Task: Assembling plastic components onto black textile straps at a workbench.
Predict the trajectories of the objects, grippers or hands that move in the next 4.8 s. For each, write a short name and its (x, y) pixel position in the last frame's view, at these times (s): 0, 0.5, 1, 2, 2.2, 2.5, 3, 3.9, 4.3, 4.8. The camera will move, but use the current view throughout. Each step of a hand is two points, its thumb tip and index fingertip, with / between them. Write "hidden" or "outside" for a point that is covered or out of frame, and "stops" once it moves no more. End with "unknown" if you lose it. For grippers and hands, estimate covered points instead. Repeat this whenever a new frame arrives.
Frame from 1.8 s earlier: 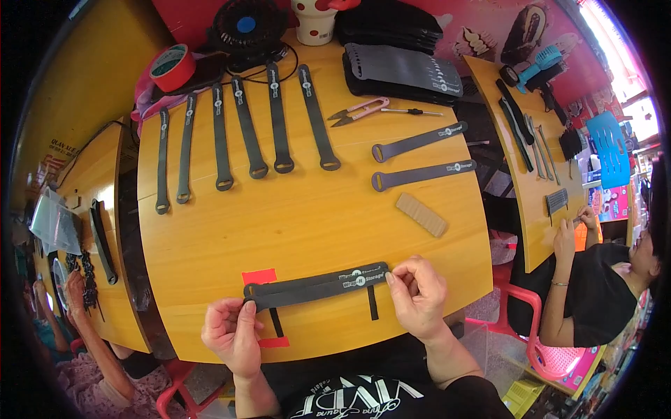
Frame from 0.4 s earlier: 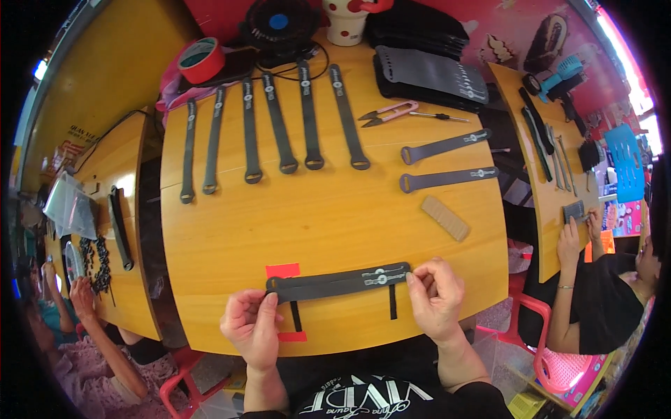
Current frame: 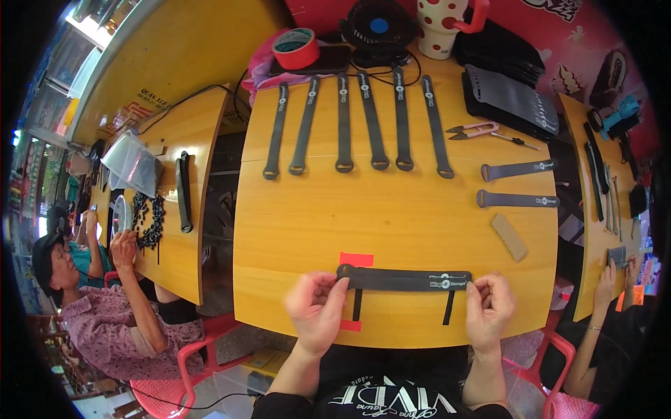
left hand: (341, 281)/(334, 279) (341, 277)/(335, 278) (343, 277)/(335, 278) (338, 273)/(335, 274) (337, 269)/(335, 272) (338, 268)/(337, 270) (338, 263)/(337, 264) (336, 291)/(336, 269) (337, 278)/(339, 262) (468, 195)/(463, 180)
right hand: (472, 286)/(478, 288) (472, 286)/(478, 288) (473, 286)/(479, 288) (469, 279)/(474, 283) (468, 278)/(473, 281) (467, 275)/(473, 277) (468, 271)/(473, 274) (432, 313)/(447, 286) (466, 295)/(477, 279) (467, 296)/(475, 289)

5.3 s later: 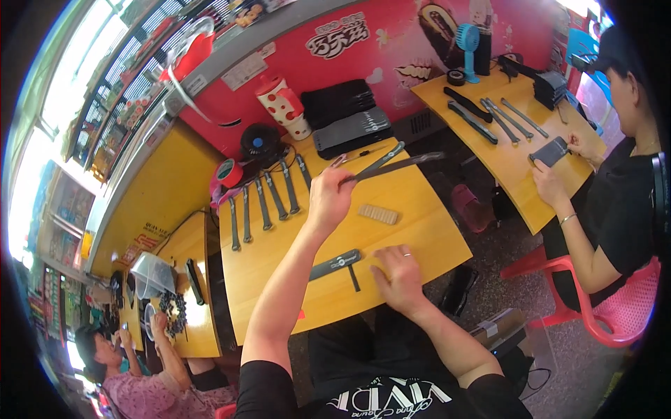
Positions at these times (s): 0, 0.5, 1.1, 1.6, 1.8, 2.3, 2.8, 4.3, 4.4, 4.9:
black strap with white logo: (393, 167) (348, 305) (329, 286) (329, 283) (330, 284) (331, 285) (333, 284) (336, 286) (340, 284) (340, 280)
left hand: (352, 185)/(350, 176) (305, 318)/(307, 313) (292, 301)/(293, 295) (289, 298)/(285, 286) (290, 299)/(283, 287) (290, 299)/(284, 287) (291, 300)/(285, 288) (292, 300)/(284, 290) (295, 299)/(287, 288) (294, 293)/(289, 288)
right hand: (376, 269)/(377, 257) (397, 299)/(394, 287) (373, 271)/(369, 263) (377, 264)/(372, 259) (378, 265)/(376, 257) (379, 265)/(379, 256) (379, 265)/(380, 258) (379, 263)/(379, 256) (383, 262)/(382, 254) (383, 258)/(383, 252)

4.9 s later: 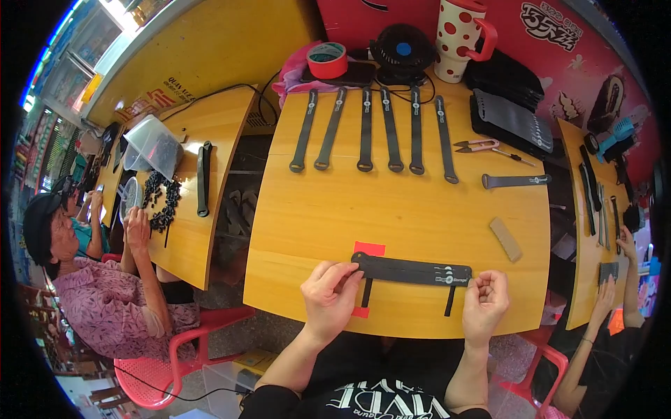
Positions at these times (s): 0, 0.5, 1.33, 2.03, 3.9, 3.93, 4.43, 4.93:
black strap with white logo: (518, 181) (518, 181) (518, 181) (518, 181) (513, 176) (511, 177) (539, 262) (419, 321)
left hand: (357, 273)/(356, 266) (357, 270)/(354, 268) (356, 271)/(356, 270) (364, 302)/(362, 274) (478, 181)/(473, 169) (476, 180)/(472, 169) (503, 246)/(500, 238) (371, 317)/(376, 306)
right hand: (473, 280)/(480, 277) (474, 281)/(481, 276) (474, 281)/(481, 277) (419, 291)/(426, 281) (490, 281)/(485, 279) (490, 281)/(484, 279) (499, 280)/(504, 265) (469, 318)/(472, 314)

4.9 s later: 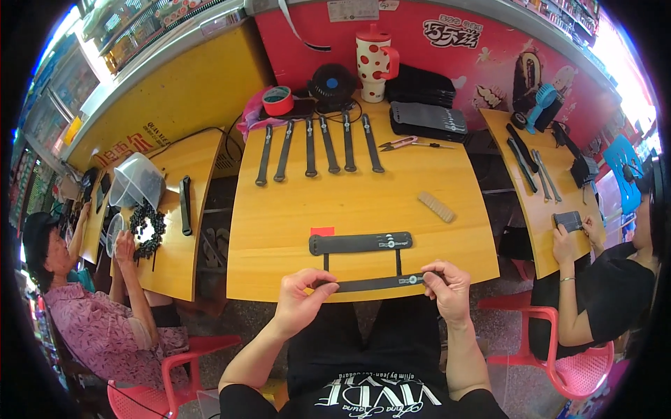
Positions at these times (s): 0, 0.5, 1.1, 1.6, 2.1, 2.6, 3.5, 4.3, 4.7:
black strap with white logo: (375, 283) (364, 261) (362, 255) (366, 256) (363, 255) (364, 253) (473, 268) (366, 254) (363, 254)
left hand: (334, 288)/(336, 277) (316, 264)/(317, 256) (312, 264)/(310, 256) (315, 262)/(312, 258) (311, 258)/(313, 255) (337, 285)/(339, 279) (493, 305)/(500, 295) (315, 254)/(313, 253) (314, 255)/(312, 255)
right hand: (424, 276)/(424, 273) (421, 259)/(419, 253) (417, 257)/(421, 248) (424, 259)/(427, 248) (425, 258)/(430, 251) (421, 255)/(423, 248) (462, 239)/(467, 233) (427, 255)/(430, 251) (425, 256)/(428, 251)

